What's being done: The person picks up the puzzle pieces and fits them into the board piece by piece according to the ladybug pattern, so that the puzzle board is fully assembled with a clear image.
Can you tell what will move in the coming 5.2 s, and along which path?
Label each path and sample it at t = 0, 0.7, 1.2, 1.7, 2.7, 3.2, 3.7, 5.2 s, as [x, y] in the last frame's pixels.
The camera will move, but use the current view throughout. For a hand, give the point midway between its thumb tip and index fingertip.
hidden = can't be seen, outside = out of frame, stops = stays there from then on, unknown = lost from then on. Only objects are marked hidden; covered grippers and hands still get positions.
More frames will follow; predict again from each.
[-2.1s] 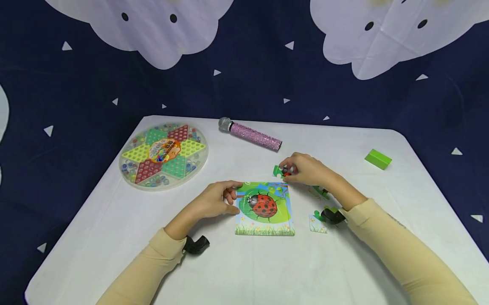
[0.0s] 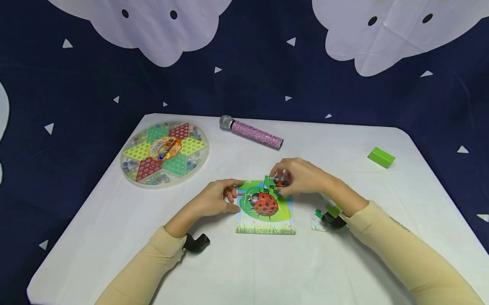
green puzzle piece with ladybug head: [274, 183] [261, 197] [255, 203] stops
right hand: [276, 185] [263, 199] [256, 206] [252, 208] [251, 207] [251, 205] [272, 185] [325, 173]

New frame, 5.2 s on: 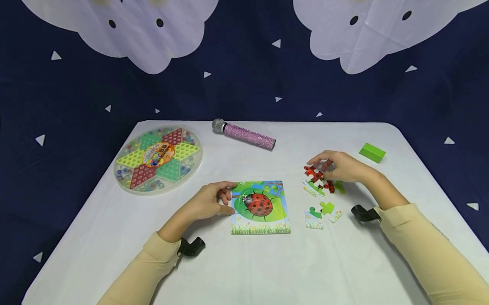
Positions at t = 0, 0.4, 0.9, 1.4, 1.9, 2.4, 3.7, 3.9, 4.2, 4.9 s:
red black-spotted puzzle piece: [314, 174] [314, 174] [314, 174] [313, 174] [312, 170] [310, 170] [305, 173] [302, 175] [298, 177] [286, 185]
right hand: [317, 170] [315, 173] [316, 174] [314, 175] [312, 171] [311, 171] [309, 174] [305, 175] [301, 178] [290, 185]

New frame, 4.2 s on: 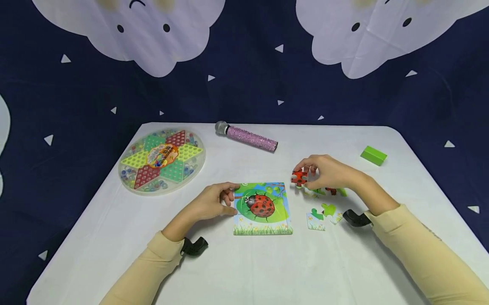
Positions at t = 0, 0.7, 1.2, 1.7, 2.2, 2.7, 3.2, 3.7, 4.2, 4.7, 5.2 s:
red black-spotted puzzle piece: [300, 178] [288, 186] [282, 190] [277, 196] [273, 201] [269, 204] [266, 206] stops
right hand: [302, 180] [292, 187] [285, 192] [280, 198] [276, 202] [273, 206] [270, 208] [265, 209] stops

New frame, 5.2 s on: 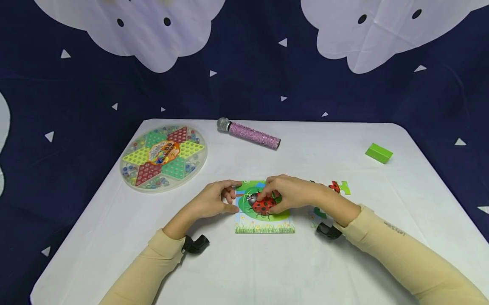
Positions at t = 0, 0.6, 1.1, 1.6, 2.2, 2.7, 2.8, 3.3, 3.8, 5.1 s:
right hand: [264, 209] [263, 209] [272, 199] [296, 180] [319, 174] [334, 180] [336, 183] [341, 188] [341, 189] [336, 188]

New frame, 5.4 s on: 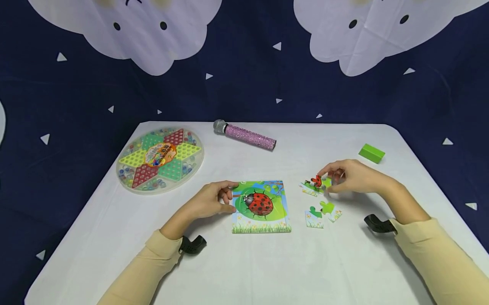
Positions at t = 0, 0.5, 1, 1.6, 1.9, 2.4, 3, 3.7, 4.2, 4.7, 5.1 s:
light green puzzle piece with red tab: [322, 182] [308, 183] [299, 186] [289, 190] [283, 195] [276, 201] stops
right hand: [324, 186] [312, 186] [301, 189] [291, 194] [284, 197] [278, 204] [275, 208] [275, 208] [275, 209] [274, 208] [280, 204]

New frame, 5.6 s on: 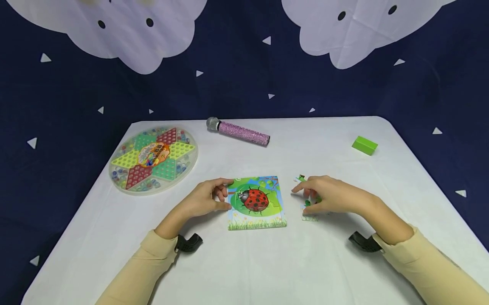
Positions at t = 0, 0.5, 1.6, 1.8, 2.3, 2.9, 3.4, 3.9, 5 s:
pale blue and green corner puzzle piece: [309, 213] [309, 213] [308, 212] [308, 210] [294, 209] [273, 211] [261, 213] [254, 216] [243, 216]
right hand: [299, 205] [307, 216] [308, 216] [307, 215] [294, 213] [274, 215] [262, 218] [254, 221] [241, 222]

